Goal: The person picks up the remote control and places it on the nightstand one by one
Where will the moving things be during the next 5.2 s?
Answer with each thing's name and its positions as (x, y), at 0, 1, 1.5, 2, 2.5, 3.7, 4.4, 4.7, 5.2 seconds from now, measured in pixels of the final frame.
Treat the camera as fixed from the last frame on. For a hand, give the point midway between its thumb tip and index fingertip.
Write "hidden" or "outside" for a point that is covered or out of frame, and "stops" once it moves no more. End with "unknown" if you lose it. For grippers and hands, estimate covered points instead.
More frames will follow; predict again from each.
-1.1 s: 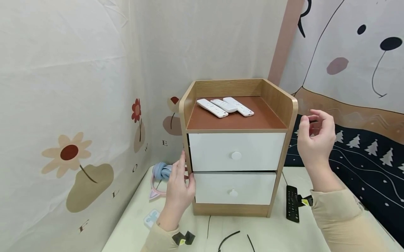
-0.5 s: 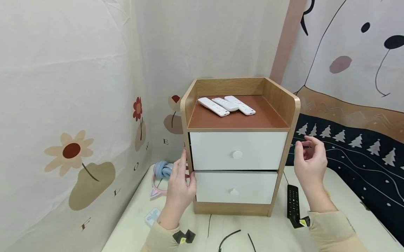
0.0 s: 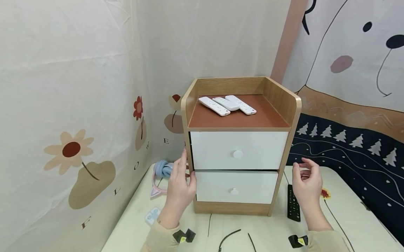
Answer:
black remote control: (293, 203) (293, 203) (293, 200) (293, 200) (293, 200) (296, 198) (295, 186) (299, 180) (305, 161)
right hand: (295, 162) (292, 189) (289, 195) (285, 202) (288, 206) (293, 201) (291, 188) (295, 180) (301, 161)

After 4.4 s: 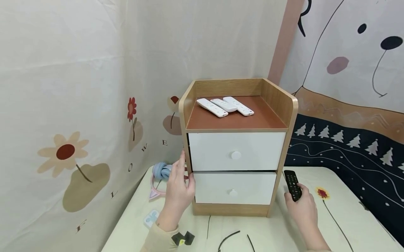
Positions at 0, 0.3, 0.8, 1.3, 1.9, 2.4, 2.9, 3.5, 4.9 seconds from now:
black remote control: (294, 186) (297, 180) (302, 161) (309, 135) (326, 114) (302, 110) (276, 116) (265, 116) (249, 107)
right hand: (290, 189) (293, 180) (299, 162) (306, 138) (320, 119) (298, 116) (273, 119) (261, 118) (247, 111)

